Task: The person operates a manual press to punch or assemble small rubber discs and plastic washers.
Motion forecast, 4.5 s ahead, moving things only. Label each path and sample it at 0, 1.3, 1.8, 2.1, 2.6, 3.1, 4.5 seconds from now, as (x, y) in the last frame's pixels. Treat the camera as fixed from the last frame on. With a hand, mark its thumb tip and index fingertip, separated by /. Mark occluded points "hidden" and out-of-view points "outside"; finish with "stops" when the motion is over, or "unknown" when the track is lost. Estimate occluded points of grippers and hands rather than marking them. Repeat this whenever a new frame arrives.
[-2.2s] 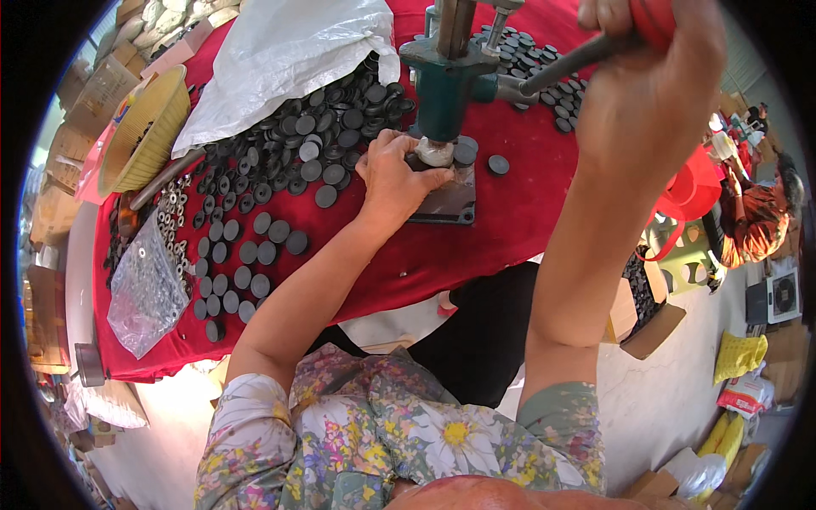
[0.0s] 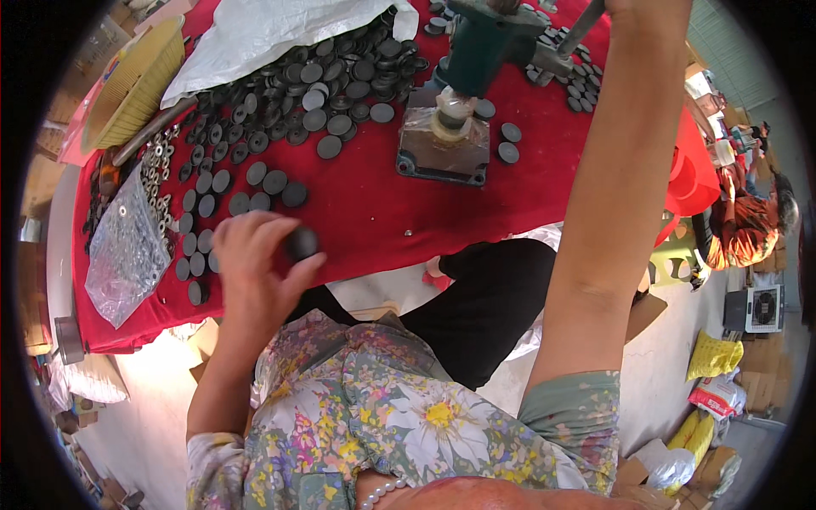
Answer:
press lever with red knob: (584, 25) (608, 66) (607, 85) (604, 61) (599, 30) (605, 31) (610, 35)
dark rubber disc: (302, 242) (425, 118) (452, 119) (452, 119) (452, 119) hidden hidden
dark rubber disc: (294, 195) (294, 195) (294, 195) (290, 199) (341, 169) (437, 115) (453, 120)
left hand: (314, 258)/(291, 228) (440, 138)/(425, 109) (289, 196)/(281, 167) (302, 211)/(291, 177) (349, 184)/(341, 153) (450, 133)/(437, 106) (284, 197)/(278, 167)

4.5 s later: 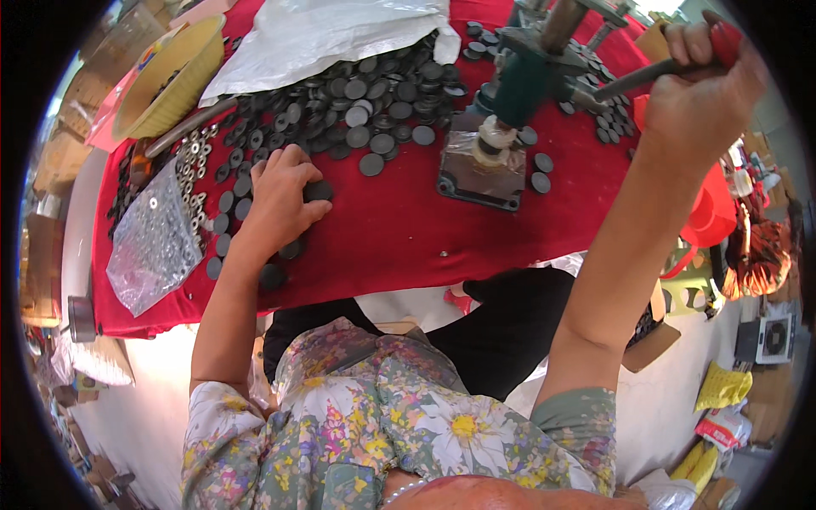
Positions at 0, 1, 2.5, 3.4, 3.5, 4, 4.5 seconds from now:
press lever with red knob: (641, 78) (649, 104) (637, 81) (602, 182) (592, 179) (626, 111) (630, 114)
dark rubber disc: (318, 193) (473, 137) (490, 147) hidden hidden hidden hidden
dark rubber disc: hidden hidden (456, 148) (489, 149) stops
left hand: (322, 208)/(318, 177) (490, 160)/(481, 126) (452, 163)/(439, 138) (431, 174)/(422, 131) (342, 192)/(333, 153) (288, 295)/(260, 261) (299, 273)/(272, 244)

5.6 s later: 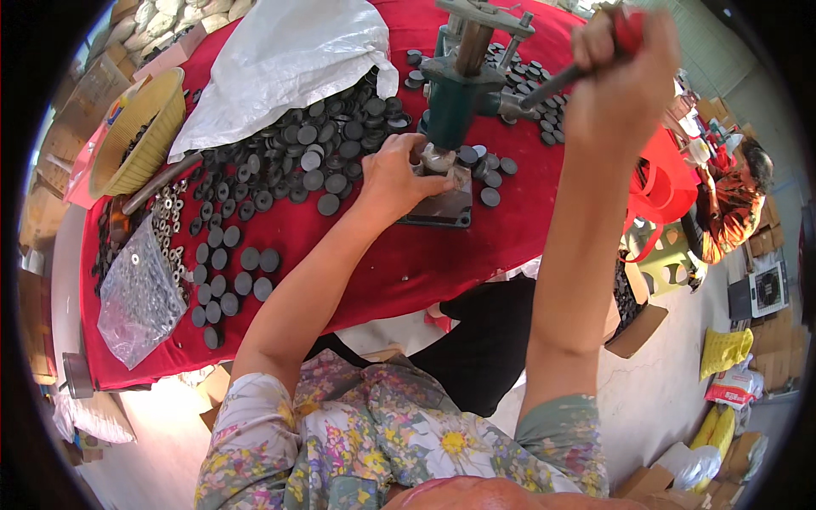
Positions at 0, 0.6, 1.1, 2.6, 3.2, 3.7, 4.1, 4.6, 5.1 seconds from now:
press lever with red knob: (558, 82) (558, 107) (564, 58) (557, 67) (560, 73) (550, 150) (564, 92) stops
dark rubber disc: (269, 260) (270, 260) (276, 247) (420, 170) (425, 161) (436, 171) (436, 171) (436, 171) hidden
dark rubber disc: hidden hidden hidden (264, 289) (264, 289) (264, 289) (264, 289) (270, 289) (424, 170)
left hand: (446, 184)/(425, 147) (276, 272)/(261, 248) (291, 259)/(280, 238) (425, 188)/(412, 168) (449, 183)/(433, 153) (282, 227)/(269, 198) (269, 307)/(251, 280) (284, 300)/(270, 270) (428, 183)/(418, 153)
right hand: (652, 28)/(617, 39) (670, 99)/(626, 81) outside outside outside (612, 258)/(592, 198) (722, 50)/(652, 54) (686, 49)/(641, 49) (679, 46)/(621, 33)

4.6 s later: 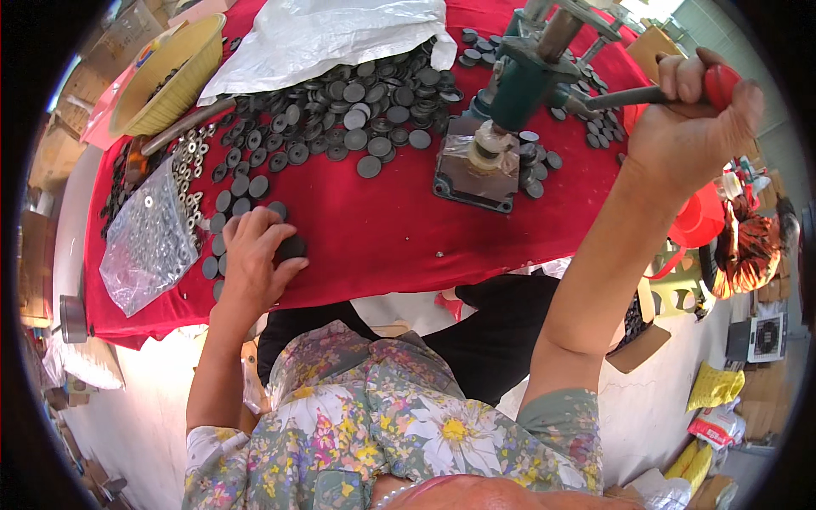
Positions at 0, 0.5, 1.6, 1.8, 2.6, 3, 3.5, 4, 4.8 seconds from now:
press lever with red knob: (632, 97) (634, 98) (622, 114) (632, 95) (629, 94) (632, 104) (600, 166) (637, 102) (632, 104)
dark rubber disc: (291, 249) (468, 148) (481, 151) (481, 151) hidden hidden hidden hidden hidden
dark rubber disc: (275, 212) (275, 212) (275, 212) (275, 214) (469, 147) (475, 140) (482, 150) (482, 150) hidden
dark rubber disc: hidden (265, 237) (265, 237) (265, 237) (265, 237) (265, 237) (267, 236) (270, 234) (473, 141)
left hand: (302, 263)/(291, 229) (468, 162)/(463, 130) (269, 215)/(259, 190) (287, 224)/(272, 198) (475, 163)/(467, 135) (491, 164)/(479, 136) (312, 198)/(301, 161) (280, 251)/(264, 219) (489, 164)/(474, 135)
right hand: (749, 90)/(708, 77) (745, 87)/(694, 58) (750, 161)/(698, 115) unknown

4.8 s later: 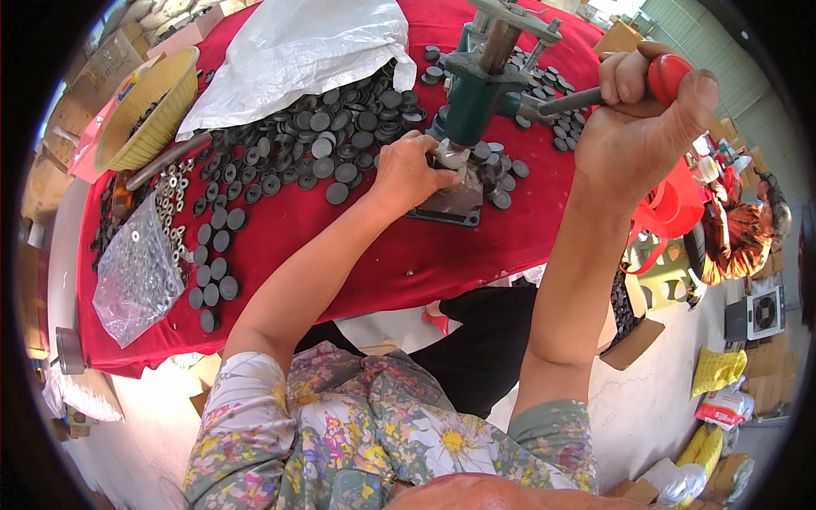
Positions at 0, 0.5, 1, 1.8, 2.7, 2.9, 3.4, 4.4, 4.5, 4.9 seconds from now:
press lever with red knob: (576, 99) (540, 178) (549, 87) (560, 84) (539, 183) (541, 165) (556, 116) (571, 61) (570, 50) (572, 40)
dark rubber disc: hidden hidden (235, 289) (403, 178) (443, 169) (443, 169) (435, 160) hidden hidden hidden
left hand: (454, 179)/(438, 152) (301, 221)/(289, 185) (239, 263)/(223, 247) (413, 192)/(398, 167) (408, 182)/(399, 144) (405, 192)/(401, 157) (453, 181)/(441, 153) (411, 199)/(406, 179) (410, 202)/(406, 183) (426, 216)/(423, 198)
right hand: (708, 83)/(635, 50) (552, 290)/(546, 243) (720, 48)/(664, 60) (711, 34)/(666, 29) (547, 305)/(545, 259) (569, 291)/(564, 239) (697, 182)/(636, 124) outside outside (476, 191)/(514, 159)

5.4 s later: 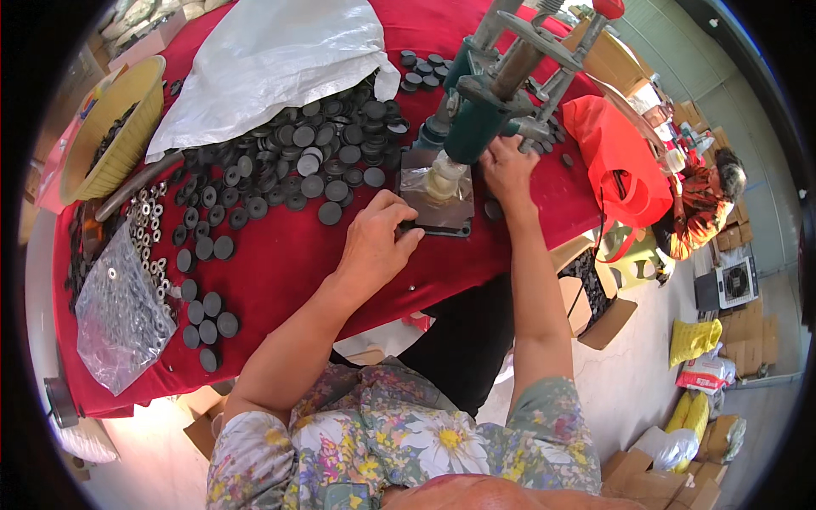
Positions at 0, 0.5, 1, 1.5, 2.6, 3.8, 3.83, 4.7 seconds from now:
small heap of dark rubber discs: (523, 143) (494, 151) (496, 102) (532, 116) (541, 146) stops
cluster of dark rubber discs: (207, 323) (207, 323) (207, 323) (207, 323) (219, 307) (307, 248) (309, 247) (298, 257)
left hand: (414, 233)/(410, 215) (414, 241)/(412, 225) (404, 238)/(404, 224) (413, 238)/(412, 223) (270, 313)/(201, 274) (337, 263)/(300, 207) (337, 257)/(300, 204) (294, 192)/(275, 173)
right hand: (478, 154)/(485, 137) (472, 194)/(477, 161) (457, 119)/(457, 102) (499, 123)/(503, 106) (496, 183)/(491, 174) (491, 202)/(484, 193) (491, 203)/(484, 194) unknown

